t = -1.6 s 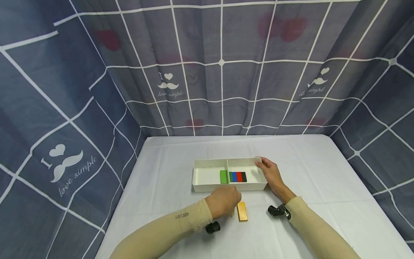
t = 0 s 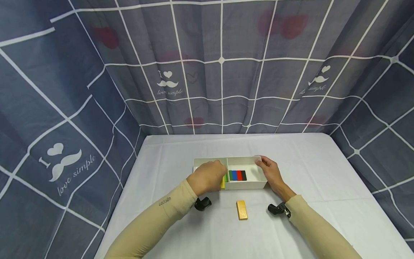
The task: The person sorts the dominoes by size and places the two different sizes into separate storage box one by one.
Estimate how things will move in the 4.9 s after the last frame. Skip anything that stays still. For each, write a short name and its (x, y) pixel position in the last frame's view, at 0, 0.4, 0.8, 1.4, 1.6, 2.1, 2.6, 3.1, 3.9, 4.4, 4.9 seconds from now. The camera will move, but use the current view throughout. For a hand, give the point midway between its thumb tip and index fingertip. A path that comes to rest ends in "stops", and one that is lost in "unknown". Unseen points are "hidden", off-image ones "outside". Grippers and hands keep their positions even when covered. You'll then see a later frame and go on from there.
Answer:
yellow domino: (223, 183) (220, 179) stops
left hand: (217, 184) (215, 180) (214, 177) stops

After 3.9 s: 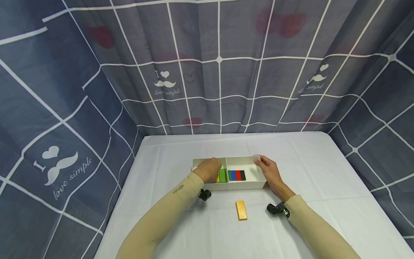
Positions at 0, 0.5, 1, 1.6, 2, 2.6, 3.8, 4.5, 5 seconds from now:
left hand: (214, 177) (214, 177) (215, 177) (215, 177) (215, 176) (218, 174) (230, 185) (236, 196) (237, 203)

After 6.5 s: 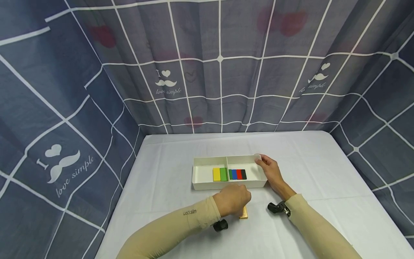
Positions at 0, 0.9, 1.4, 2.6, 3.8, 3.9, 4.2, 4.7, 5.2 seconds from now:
orange domino: (243, 212) (243, 212) (245, 214) hidden (244, 210) (243, 207) (242, 202) (235, 190) (226, 177)
left hand: (239, 210) (240, 214) (241, 214) (243, 213) (243, 208) (240, 205) (238, 199) (231, 192) (221, 179)

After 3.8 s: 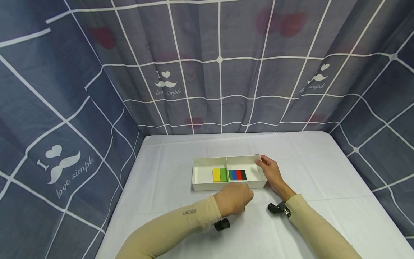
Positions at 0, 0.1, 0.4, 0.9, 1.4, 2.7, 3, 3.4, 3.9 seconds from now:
orange domino: (244, 210) (243, 208) (241, 203) (234, 191) (226, 177) (211, 174) stops
left hand: (242, 208) (240, 205) (238, 199) (231, 192) (221, 179) (209, 174) (208, 174) stops

